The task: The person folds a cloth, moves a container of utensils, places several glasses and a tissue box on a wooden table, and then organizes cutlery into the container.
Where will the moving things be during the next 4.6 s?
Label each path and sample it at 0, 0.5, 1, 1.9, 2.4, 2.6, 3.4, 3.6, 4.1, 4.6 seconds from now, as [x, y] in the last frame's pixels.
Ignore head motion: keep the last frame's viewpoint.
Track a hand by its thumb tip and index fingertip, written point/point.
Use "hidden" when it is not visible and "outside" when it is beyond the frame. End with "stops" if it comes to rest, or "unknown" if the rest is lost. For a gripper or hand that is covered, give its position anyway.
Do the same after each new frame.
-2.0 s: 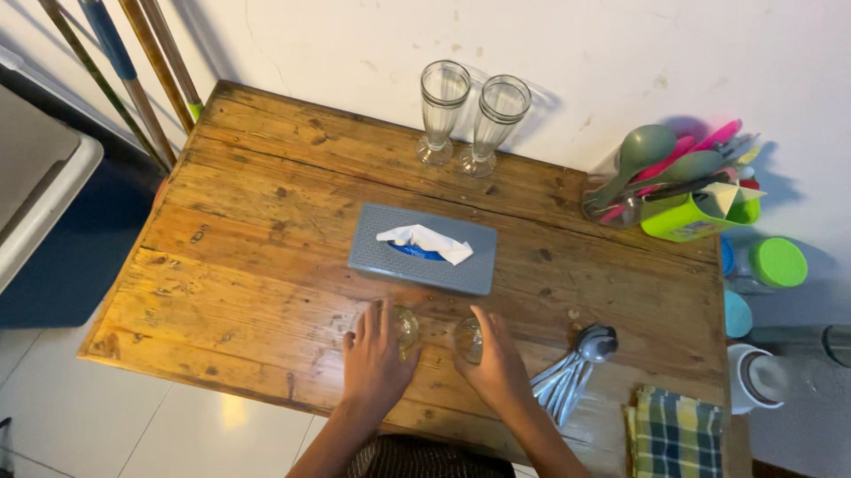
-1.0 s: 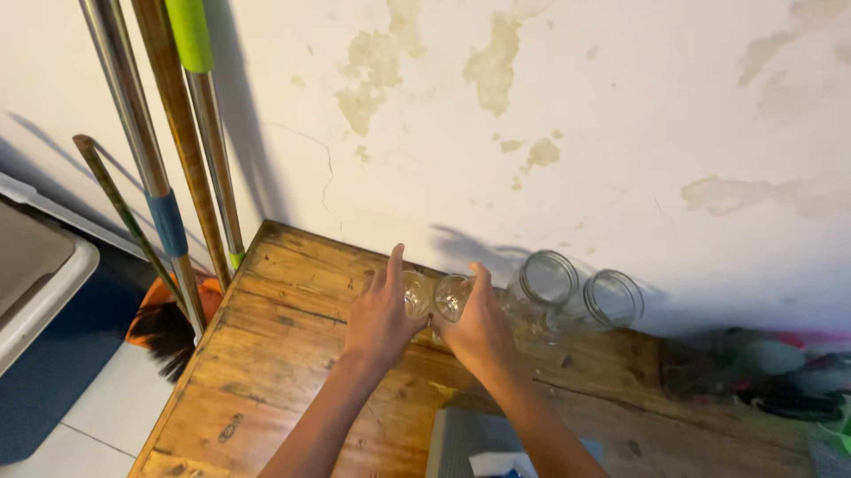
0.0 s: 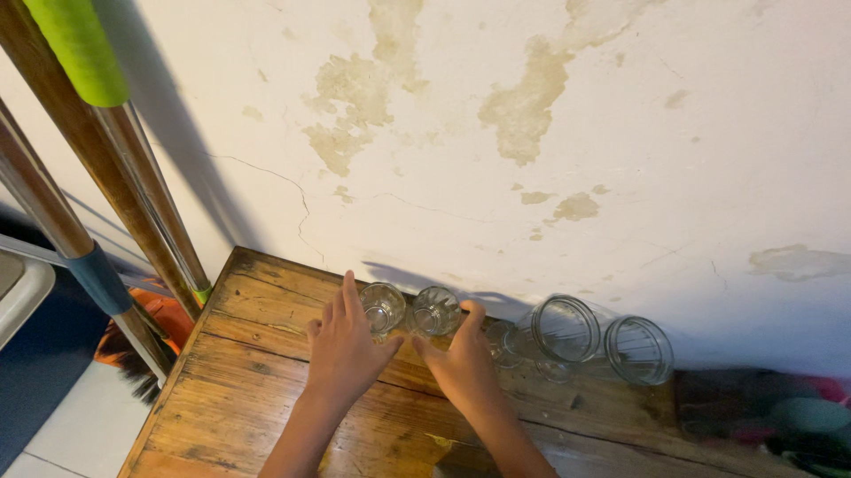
small clear glass mug: [380, 309] [381, 295] [381, 272] stops
small clear glass mug: [436, 313] [429, 309] [425, 288] stops
left hand: [400, 342]/[350, 268] [390, 321]/[354, 272] [395, 407]/[348, 349] outside/[405, 463] outside outside outside/[420, 464] outside outside outside/[407, 474]
right hand: [415, 338]/[462, 309] [410, 328]/[451, 305] [459, 456]/[484, 394] outside outside outside outside outside outside outside

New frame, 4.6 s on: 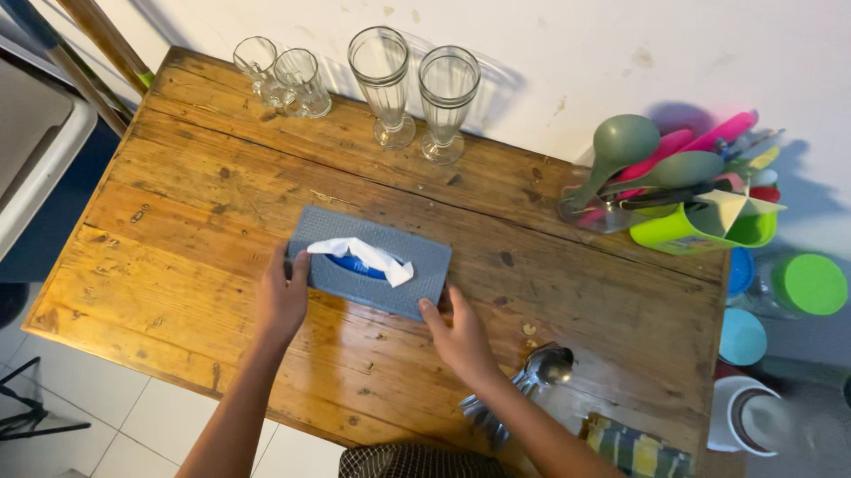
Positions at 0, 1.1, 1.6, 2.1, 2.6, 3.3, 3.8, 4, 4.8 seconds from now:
bunch of metal spoons and forks: [524, 388] [533, 392] [535, 382] [543, 369] [565, 362] [582, 330] [630, 281] [644, 277] [622, 288]
left hand: [303, 254]/[290, 243] [495, 350]/[500, 342] [528, 363]/[520, 344] [552, 349]/[535, 329] [580, 343]/[580, 340] [601, 310]/[598, 313] [648, 266]/[649, 267] [653, 268]/[652, 272] [635, 260]/[638, 264]
right hand: [424, 304]/[432, 282] [561, 364]/[567, 357] [557, 352]/[556, 348] [566, 338]/[563, 332] [590, 331]/[581, 325] [817, 235]/[832, 216] [744, 256]/[761, 231] [668, 270]/[668, 269] [730, 233]/[744, 217]

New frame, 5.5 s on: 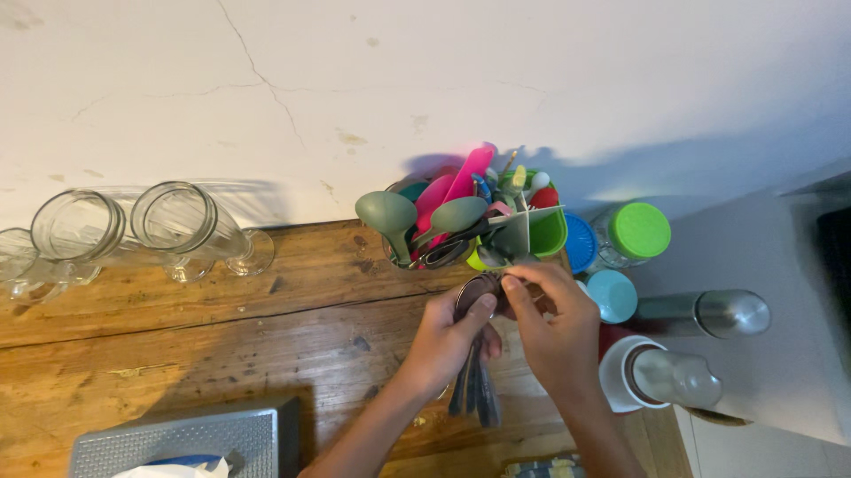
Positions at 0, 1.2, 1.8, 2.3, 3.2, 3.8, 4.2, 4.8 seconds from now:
bunch of metal spoons and forks: [473, 345] [454, 343] [462, 342] [454, 340] [444, 343] [441, 351] [449, 350] [453, 351]
left hand: [491, 299]/[507, 300] [459, 291]/[472, 294] [461, 290]/[481, 298] [463, 302]/[475, 300] [452, 301]/[463, 302] [442, 304]/[455, 313] [459, 305]/[466, 309] [479, 317]/[477, 315]
right hand: [509, 284]/[508, 272] [499, 295]/[506, 275] [489, 297]/[490, 286] [607, 257]/[612, 242] [505, 291]/[515, 265] [563, 248]/[562, 232] [503, 276]/[511, 243] [516, 273]/[518, 255]

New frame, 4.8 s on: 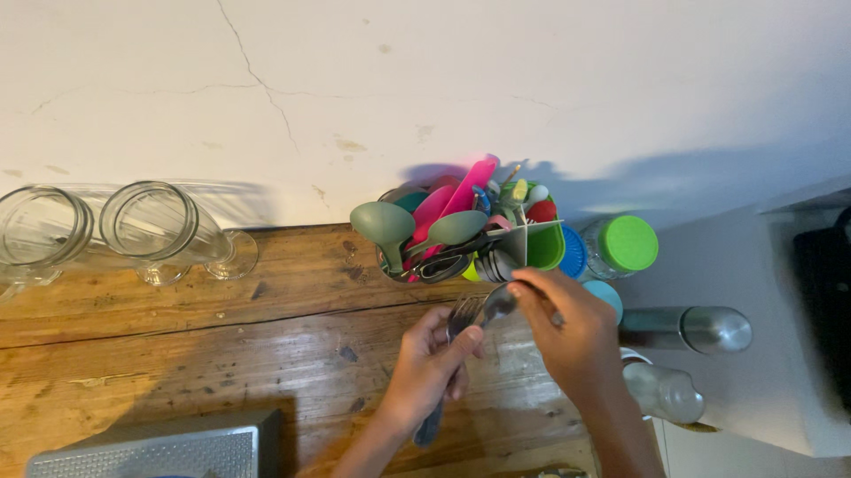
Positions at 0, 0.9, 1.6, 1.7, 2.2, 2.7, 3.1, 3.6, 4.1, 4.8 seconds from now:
bunch of metal spoons and forks: [445, 365] [443, 365] [468, 346] [470, 344] [475, 315] [467, 300] [465, 300] [514, 275] [630, 259] [581, 265]
left hand: [474, 331]/[471, 328] [442, 324]/[463, 319] [471, 311]/[490, 301] [475, 309]/[494, 300] [479, 284]/[497, 273] [471, 272]/[488, 261] [467, 272]/[485, 261] [501, 283]/[519, 269] [513, 269]/[515, 259] [575, 274]/[570, 256]
right hand: [514, 289]/[518, 270] [532, 275]/[535, 257] [552, 253]/[553, 236] [541, 256]/[542, 238] [529, 255]/[522, 232] [547, 230]/[547, 212] [539, 263]/[526, 236] [526, 278]/[518, 275] [634, 255]/[646, 247] [571, 294]/[584, 256]

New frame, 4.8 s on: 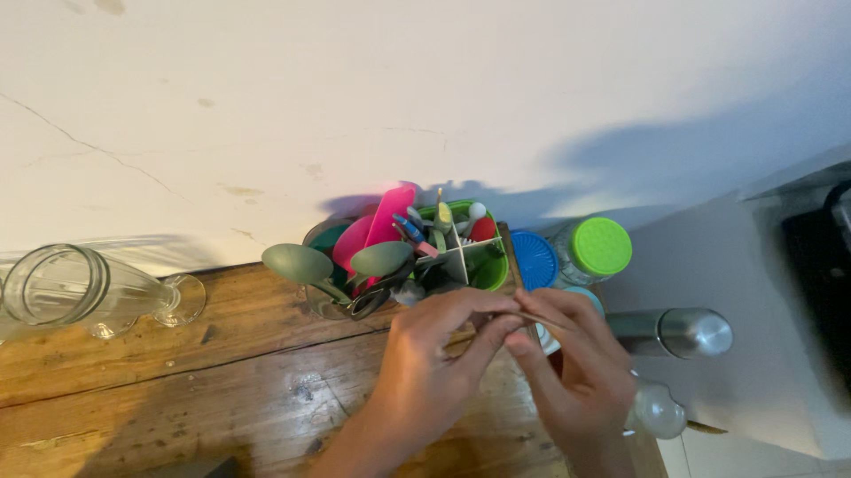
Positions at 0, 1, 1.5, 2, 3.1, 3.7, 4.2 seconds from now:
bunch of metal spoons and forks: [521, 312] [579, 283] [496, 256] [495, 246] [487, 289] [464, 305] [464, 305]
left hand: [513, 325]/[507, 304] [469, 295]/[479, 280] [472, 283]/[485, 268] [481, 264]/[480, 249] [468, 325]/[474, 308] [440, 364]/[449, 348] [407, 428]/[416, 409]
right hand: [516, 341]/[528, 298] [579, 274]/[586, 264] [503, 265]/[503, 248] [494, 262]/[511, 226] [492, 292]/[488, 268] [504, 333]/[489, 276] [499, 306]/[495, 297]

